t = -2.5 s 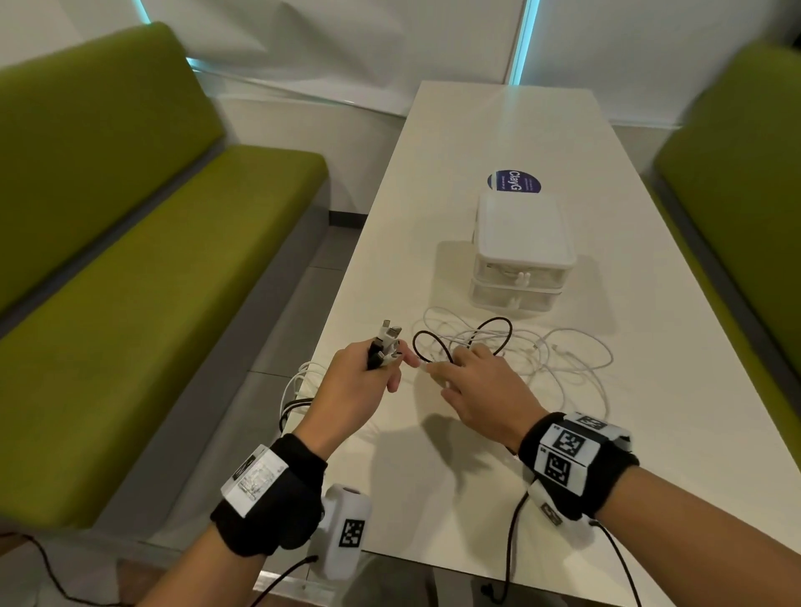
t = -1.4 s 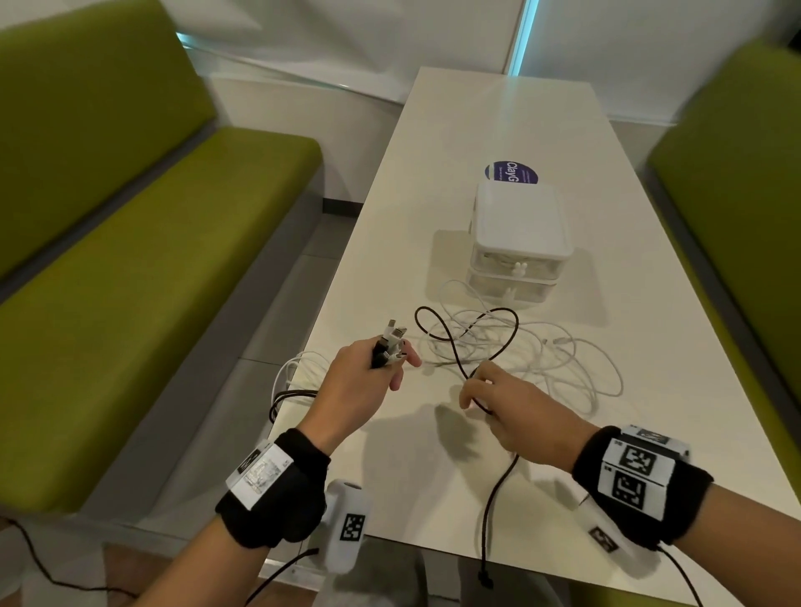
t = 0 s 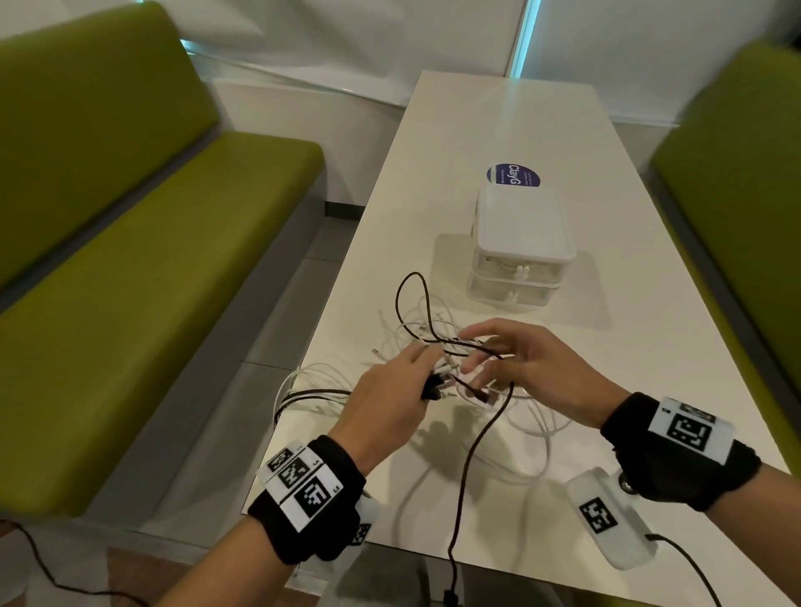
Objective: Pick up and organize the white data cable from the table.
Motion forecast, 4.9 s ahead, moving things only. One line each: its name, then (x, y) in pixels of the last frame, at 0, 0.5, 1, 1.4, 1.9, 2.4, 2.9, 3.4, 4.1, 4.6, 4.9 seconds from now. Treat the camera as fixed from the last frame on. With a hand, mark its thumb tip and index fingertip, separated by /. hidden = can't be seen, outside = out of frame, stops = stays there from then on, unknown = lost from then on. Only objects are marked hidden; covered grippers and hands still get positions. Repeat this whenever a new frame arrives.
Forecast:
bundle of black and white cables: (434, 382) (386, 330) (343, 320) (346, 324) (365, 332) (364, 330) (373, 336) (266, 290) (221, 297) (352, 327) (406, 330)
black data cable: (432, 333) (422, 336) (394, 366) (396, 361) (397, 376) (438, 337) (454, 354) (415, 300) (415, 283) (447, 423) (476, 428)
left hand: (421, 384)/(444, 363) (404, 309)/(411, 340) (370, 297)/(398, 303) (367, 301)/(413, 339) (389, 315)/(413, 357) (393, 316)/(403, 335) (380, 335)/(381, 362) (293, 261)/(318, 303) (230, 263)/(272, 276) (405, 324)/(351, 346) (432, 318)/(422, 353)
right hand: (490, 374)/(461, 346) (433, 365)/(429, 329) (398, 378)/(374, 355) (406, 374)/(382, 366) (394, 376)/(389, 379) (465, 310)/(468, 329) (455, 371)/(474, 383) (508, 352)/(463, 320) (555, 293)/(506, 249) (483, 382)/(469, 366) (524, 371)/(487, 354)

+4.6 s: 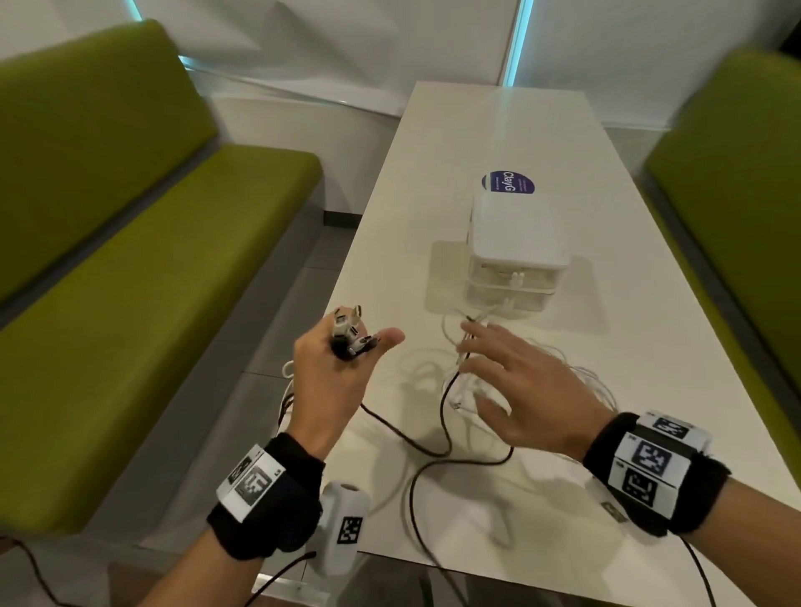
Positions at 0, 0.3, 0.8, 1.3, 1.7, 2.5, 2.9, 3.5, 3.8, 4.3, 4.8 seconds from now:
bundle of black and white cables: (348, 338) (402, 339) (457, 367) (414, 311) (390, 281) (156, 301) (268, 314) (200, 307) (160, 302) (174, 313) (304, 320)
black data cable: (444, 432) (473, 436) (499, 419) (476, 391) (463, 315) (347, 230) (395, 203) (268, 343) (237, 326) (236, 409) (250, 389)
white data cable: hidden hidden hidden hidden hidden (380, 405) (380, 405) (380, 405) (380, 405) (380, 405) (408, 371)
left hand: (400, 333)/(347, 357) (428, 327)/(418, 362) (484, 373)/(477, 391) (446, 306)/(436, 310) (419, 286)/(419, 297) (196, 299)/(192, 311) (293, 308)/(294, 302) (234, 303)/(212, 334) (192, 312)/(166, 325) (191, 312)/(200, 327) (324, 302)/(352, 342)
right hand: (481, 390)/(466, 373) (521, 377)/(483, 361) (521, 336)/(490, 305) (508, 365)/(466, 329) (493, 345)/(476, 320) (459, 321)/(448, 315) (327, 338)/(352, 362) (315, 352)/(320, 346) (345, 367)/(347, 375) (419, 392)/(400, 395) (404, 376)/(412, 380)

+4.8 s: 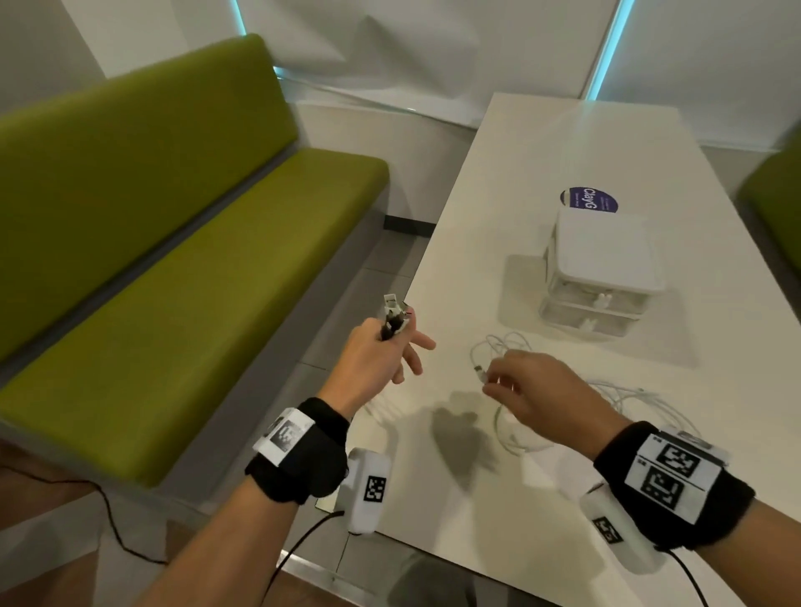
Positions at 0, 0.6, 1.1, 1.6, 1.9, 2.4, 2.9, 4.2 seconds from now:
bundle of black and white cables: (393, 320) (514, 348) (492, 336) (371, 290) (508, 337) (469, 306) (419, 291) (354, 264)
black data cable: (334, 380) (367, 352) (391, 346) (377, 350) (369, 352) hidden hidden hidden
white data cable: (501, 382) (572, 413) (564, 409) (540, 351) (587, 429) (560, 336) (557, 349) (547, 336)
left hand: (414, 305)/(435, 347) (537, 337)/(532, 375) (524, 329)/(547, 352) (395, 256)/(431, 297) (543, 335)/(517, 340) (486, 307)/(489, 331) (449, 279)/(452, 279) (373, 242)/(390, 270)
right hand: (481, 386)/(488, 391) (540, 369)/(533, 368) (518, 363)/(521, 374) (508, 360)/(563, 388) (519, 339)/(536, 368) (530, 348)/(563, 387) (530, 355)/(564, 393) (516, 355)/(558, 391)

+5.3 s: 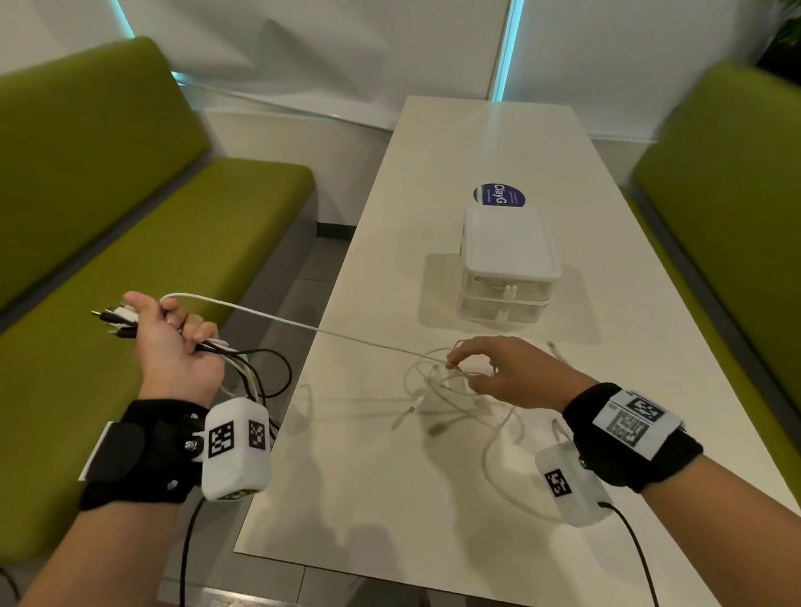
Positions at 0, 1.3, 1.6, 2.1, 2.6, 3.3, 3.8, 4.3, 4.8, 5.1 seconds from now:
bundle of black and white cables: (130, 323) (298, 290) (283, 297) (187, 304) (122, 322) (145, 326) (356, 321) (384, 327) (353, 320) (321, 317)
white data cable: (350, 338) (380, 307) (358, 308) (298, 326) (238, 364) (234, 435) hidden hidden hidden hidden
white data cable: (494, 432) (489, 412) (479, 417) (464, 405) (410, 390) (376, 410) (418, 386) (445, 390) (396, 400) (353, 405)
left hand: (124, 289)/(166, 308) (325, 283)/(341, 301) (303, 286)/(318, 306) (213, 293)/(230, 305) (147, 308)/(167, 317) (168, 308)/(196, 327) (383, 313)/(389, 346) (404, 325)/(410, 345) (379, 300)/(410, 340) (343, 291)/(384, 332)
right hand: (468, 382)/(447, 372) (505, 375)/(479, 367) (477, 348)/(471, 352) (486, 357)/(468, 360) (430, 328)/(445, 357) (394, 375)/(395, 355) (474, 360)/(467, 348) (523, 377)/(525, 366) (429, 316)/(425, 340) (379, 365)/(359, 356)

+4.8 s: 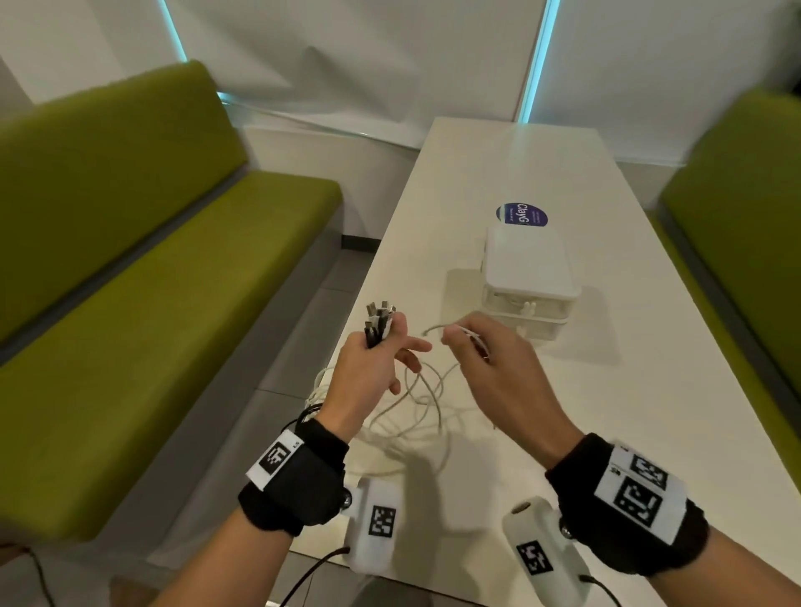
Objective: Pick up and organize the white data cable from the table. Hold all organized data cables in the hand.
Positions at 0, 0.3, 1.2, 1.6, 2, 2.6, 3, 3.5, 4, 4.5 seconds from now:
bundle of black and white cables: (378, 327) (349, 321) (130, 224) (42, 198) (20, 176) outside outside outside outside outside
white data cable: (419, 394) (393, 391) (277, 320) (187, 296) (164, 272) (116, 313) (111, 306) (90, 303) (21, 268) (47, 316)
left hand: (403, 309)/(430, 348) (371, 298)/(406, 339) (162, 189)/(191, 259) (88, 168)/(119, 219) (62, 168)/(55, 152) outside outside outside outside outside
right hand: (449, 326)/(445, 348) (401, 370)/(382, 360) (281, 314)/(282, 346) (215, 308)/(239, 330) (188, 270)/(241, 306) (231, 349)/(244, 376) (246, 400)/(256, 413) (260, 433)/(278, 432) (144, 357)/(140, 357) (227, 399)/(226, 411)

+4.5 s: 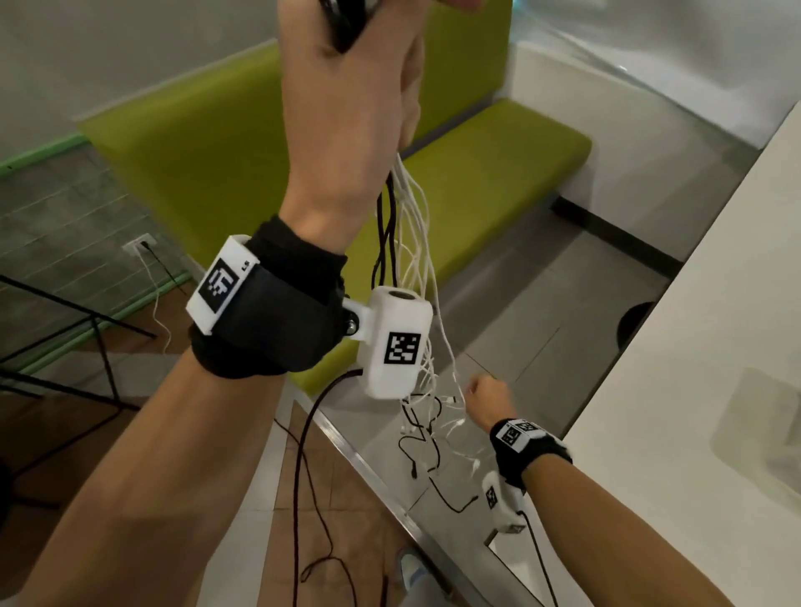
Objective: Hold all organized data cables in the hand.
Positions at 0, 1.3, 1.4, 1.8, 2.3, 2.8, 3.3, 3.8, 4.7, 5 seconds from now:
bundle of black and white cables: (350, 25) (364, 67) (359, 58) (335, 38) (302, 17) outside outside (291, 53) (453, 259) (465, 266)
white data cable: (444, 338) (416, 313) (436, 319) (420, 300) (409, 317) (429, 299) (433, 305) (426, 290) hidden hidden
left hand: outside/(429, 43) (409, 37)/(444, 86) (403, 33)/(440, 83) (378, 10)/(429, 68) outside/(410, 44) outside outside (325, 33)/(377, 83) (497, 265)/(503, 267) (513, 183)/(517, 160)
right hand: (476, 395)/(470, 402) (438, 361)/(441, 358) (430, 349)/(433, 357) (418, 339)/(417, 340) (394, 357)/(385, 338) (457, 415)/(455, 411) (472, 435)/(479, 438) (483, 360)/(467, 366) (421, 290)/(424, 283) (427, 273)/(448, 307)

